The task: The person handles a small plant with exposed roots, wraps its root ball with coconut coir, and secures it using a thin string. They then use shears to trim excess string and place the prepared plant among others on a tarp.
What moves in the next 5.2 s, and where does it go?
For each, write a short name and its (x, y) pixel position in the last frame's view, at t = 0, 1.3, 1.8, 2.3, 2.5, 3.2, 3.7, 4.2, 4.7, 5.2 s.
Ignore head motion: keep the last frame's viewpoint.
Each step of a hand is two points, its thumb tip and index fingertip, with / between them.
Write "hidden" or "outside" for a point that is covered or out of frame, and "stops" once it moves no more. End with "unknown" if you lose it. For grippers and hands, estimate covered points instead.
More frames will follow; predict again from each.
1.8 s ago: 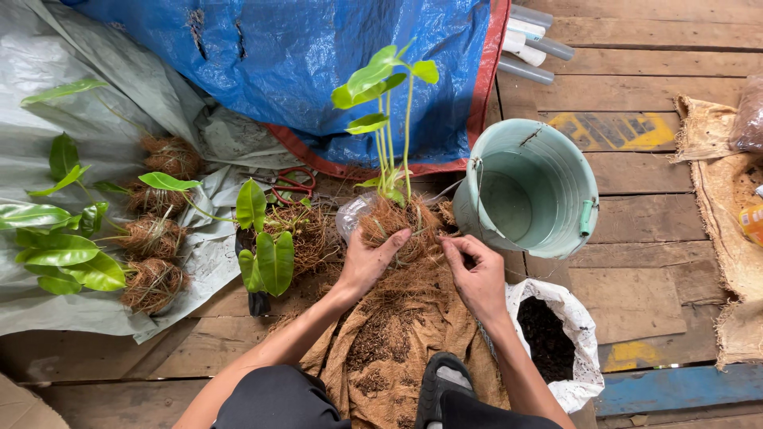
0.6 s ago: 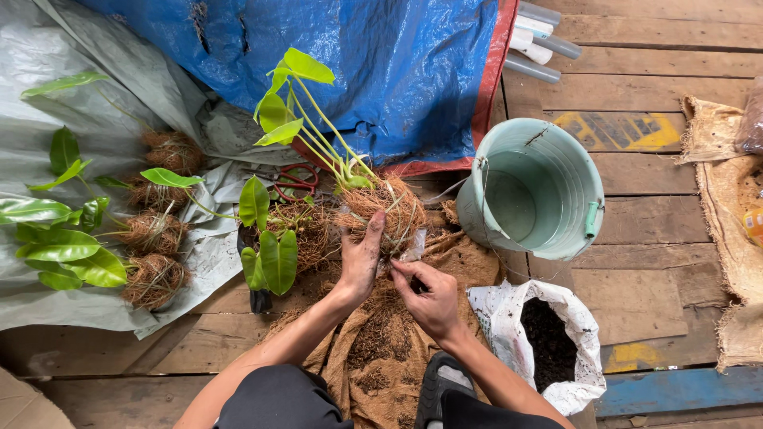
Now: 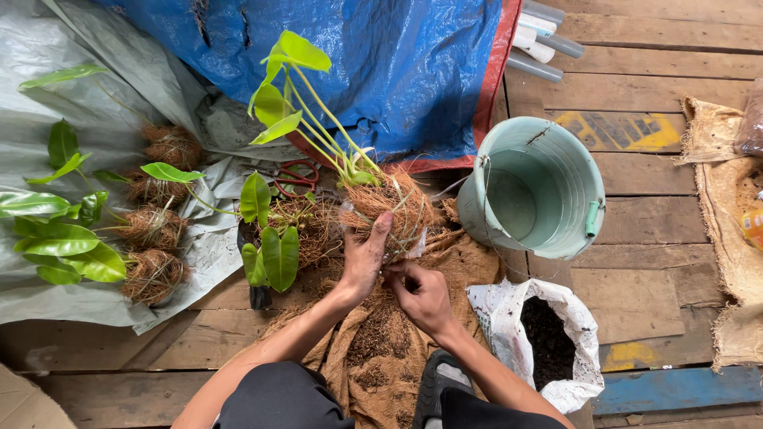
leafy plant with coir-wrapped root ball: (384, 205) (429, 251) (427, 258) (415, 229) (400, 213) (396, 194) (395, 195) (482, 194) (453, 196) (456, 203)
thin pale string: (386, 262) (472, 247) (479, 239) (450, 252) (434, 245) (405, 204) (412, 233) (483, 227) (455, 222) (462, 223)
left hand: (383, 223)/(374, 213) (418, 260)/(411, 248) (431, 279)/(402, 251) (419, 240)/(419, 228) (405, 226)/(403, 210) (404, 237)/(399, 187) (400, 247)/(377, 187) (495, 237)/(473, 182) (464, 239)/(437, 190) (470, 242)/(419, 190)
right hand: (396, 279)/(386, 275) (480, 239)/(488, 239) (494, 236)/(507, 233) (464, 256)/(469, 253) (442, 259)/(448, 256) (421, 223)/(426, 211) (425, 248)/(430, 242) (486, 248)/(498, 251) (445, 258)/(454, 256) (434, 266)/(445, 260)

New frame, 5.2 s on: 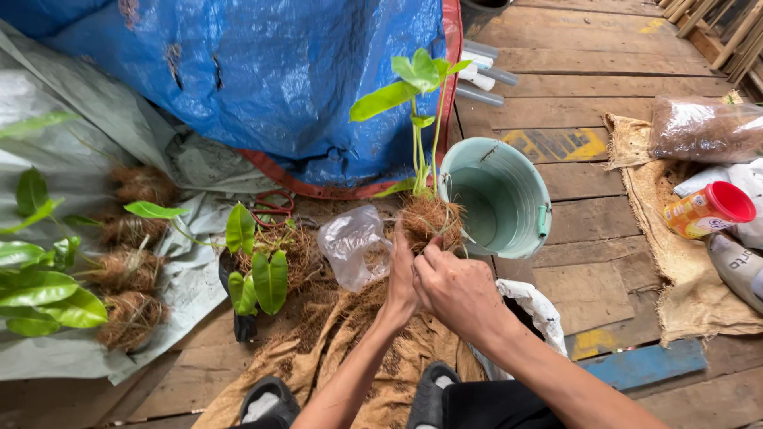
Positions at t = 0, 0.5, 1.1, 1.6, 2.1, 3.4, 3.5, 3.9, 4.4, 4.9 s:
leafy plant with coir-wrapped root ball: (430, 217) (413, 214) (422, 210) (425, 218) (431, 225) (453, 219) stops
thin pale string: (439, 234) (424, 226) (415, 265) (415, 273) (424, 268) (402, 225) (390, 228) (389, 229) (410, 236) (421, 242)
left hand: (447, 250)/(396, 208) (419, 236)/(379, 215) (423, 232)/(398, 195) (411, 236)/(400, 194) (403, 233)/(396, 208) (349, 202)/(358, 206) (343, 200)/(352, 203) (325, 202)/(334, 199) (387, 222)/(393, 230) (438, 262)/(432, 256)
right hand: (419, 276)/(428, 269) (392, 304)/(404, 287) (431, 230)/(440, 196) (427, 244)/(435, 204) (435, 238)/(436, 213) (462, 226)/(466, 210) (463, 225)/(464, 211) (463, 224)/(464, 211) (458, 221)/(464, 205) (463, 216)/(466, 200)

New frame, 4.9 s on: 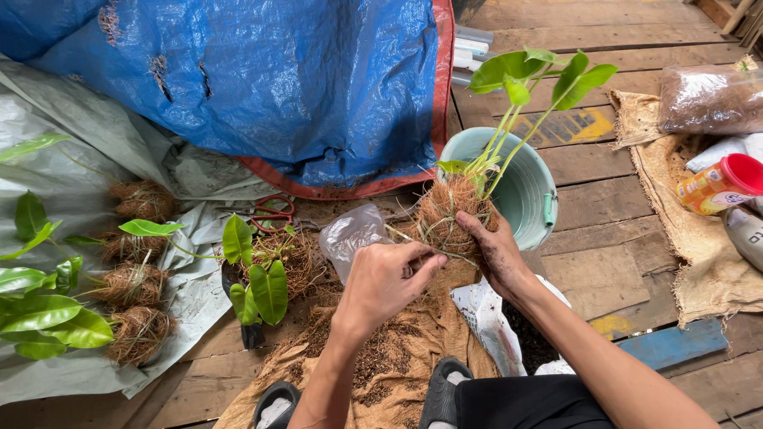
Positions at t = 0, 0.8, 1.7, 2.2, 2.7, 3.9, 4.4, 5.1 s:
leafy plant with coir-wrapped root ball: (454, 211) (450, 216) (446, 218) (438, 223) (447, 215) (430, 235) stops
thin pale string: (420, 243) (388, 204) (387, 225) (398, 232) (421, 246) (397, 240) (417, 255) (416, 277)
left hand: (438, 263)/(432, 256) (364, 205)/(353, 180) (362, 245)/(348, 233) (378, 230)/(379, 216) (416, 260)/(404, 241) (380, 233)/(380, 217) (407, 228)/(405, 230) (412, 240)/(411, 225)
right hand: (462, 214)/(465, 197) (457, 223)/(466, 204) (451, 224)/(463, 200) (445, 231)/(450, 206) (451, 218)/(451, 208) (432, 250)/(445, 213) (456, 248)/(444, 219) (449, 244)/(441, 215)

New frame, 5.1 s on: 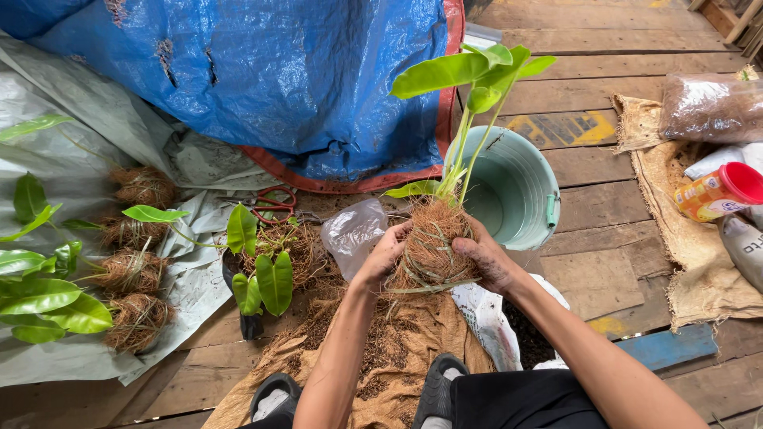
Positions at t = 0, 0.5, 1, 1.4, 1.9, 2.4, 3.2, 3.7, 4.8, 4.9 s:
leafy plant with coir-wrapped root ball: (436, 236) (432, 218) (423, 212) (415, 216) (397, 215) (368, 204) (364, 206) (384, 207) (428, 216) (428, 216)
thin pale string: (420, 274) (431, 264) (437, 260) (422, 256) (420, 226) (419, 218) (397, 247) (409, 249) (439, 231) (439, 231)
left hand: (417, 237)/(416, 221) (428, 237)/(395, 198) (446, 242)/(406, 191) (428, 235)/(416, 208) (404, 227)/(396, 200) (368, 213)/(359, 199) (357, 206)/(355, 190) (393, 214)/(378, 193) (445, 242)/(412, 199) (444, 241)/(414, 201)
right hand: (458, 242)/(447, 213) (441, 233)/(443, 198) (430, 231)/(453, 198) (441, 228)/(447, 200) (445, 227)/(430, 210) (440, 233)/(434, 224) (430, 257)/(424, 247) (429, 259)/(425, 250) (443, 234)/(441, 230) (440, 236)/(439, 232)

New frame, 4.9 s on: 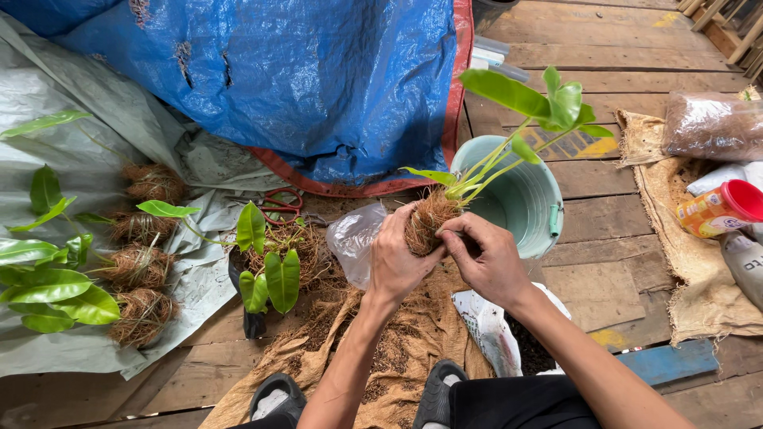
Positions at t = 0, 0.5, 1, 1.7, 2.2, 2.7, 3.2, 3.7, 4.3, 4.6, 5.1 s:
leafy plant with coir-wrapped root ball: (433, 217) (430, 219) (417, 215) (395, 209) (389, 207) (405, 220) (431, 233) (431, 235) (432, 221) stops
thin pale string: (444, 231) (453, 228) (452, 228) (432, 229) (420, 236) (452, 206) (394, 178) (428, 231) (423, 226) (427, 227) (409, 211)
left hand: (448, 242)/(419, 202) (444, 243)/(417, 206) (431, 238)/(406, 208) (410, 229)/(384, 203) (403, 226)/(384, 204) (417, 240)/(396, 211) (441, 258)/(421, 222) (446, 257)/(433, 222) (440, 235)/(429, 206) (440, 238)/(428, 207) (410, 239)/(398, 197)
right hand: (444, 236)/(443, 232) (464, 225)/(453, 232) (467, 224)/(448, 210) (473, 227)/(470, 242) (465, 237)/(442, 227) (480, 193)/(461, 192) (392, 114)/(400, 97) (445, 248)/(451, 251) (439, 243)/(451, 204) (442, 247)/(453, 208) (448, 238)/(461, 206)

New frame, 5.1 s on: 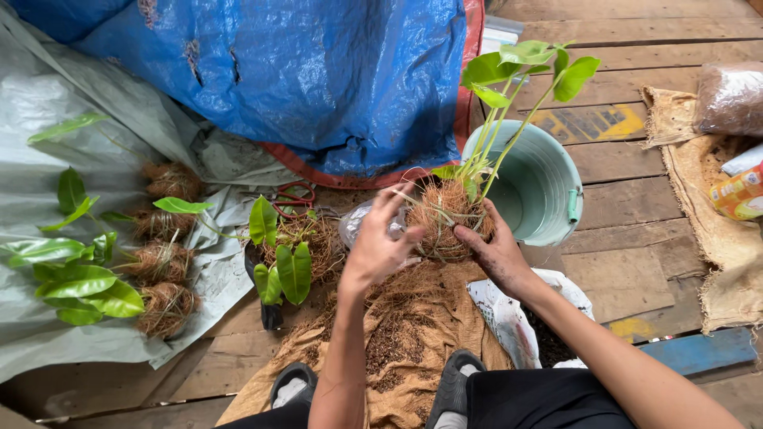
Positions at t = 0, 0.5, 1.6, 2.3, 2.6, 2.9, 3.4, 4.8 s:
leafy plant with coir-wrapped root ball: (449, 214) (453, 211) (458, 206) (455, 211) (455, 214) (444, 221) (445, 218) (385, 210)
thin pale string: (420, 203) (420, 201) (438, 211) (427, 219) (432, 223) (430, 242) (426, 228) (441, 214)
left hand: (420, 230)/(408, 189) (402, 207)/(387, 188) (419, 232)/(425, 214) (412, 211)/(411, 210) (424, 219)/(424, 214) (420, 227)/(421, 211) (389, 204)/(388, 179) (404, 235)/(383, 193)
right hand: (460, 230)/(474, 197) (462, 221)/(476, 192) (467, 218)/(479, 193) (477, 221)/(467, 194) (476, 227)/(459, 208) (470, 233)/(447, 207) (458, 230)/(450, 200) (466, 218)/(461, 212)

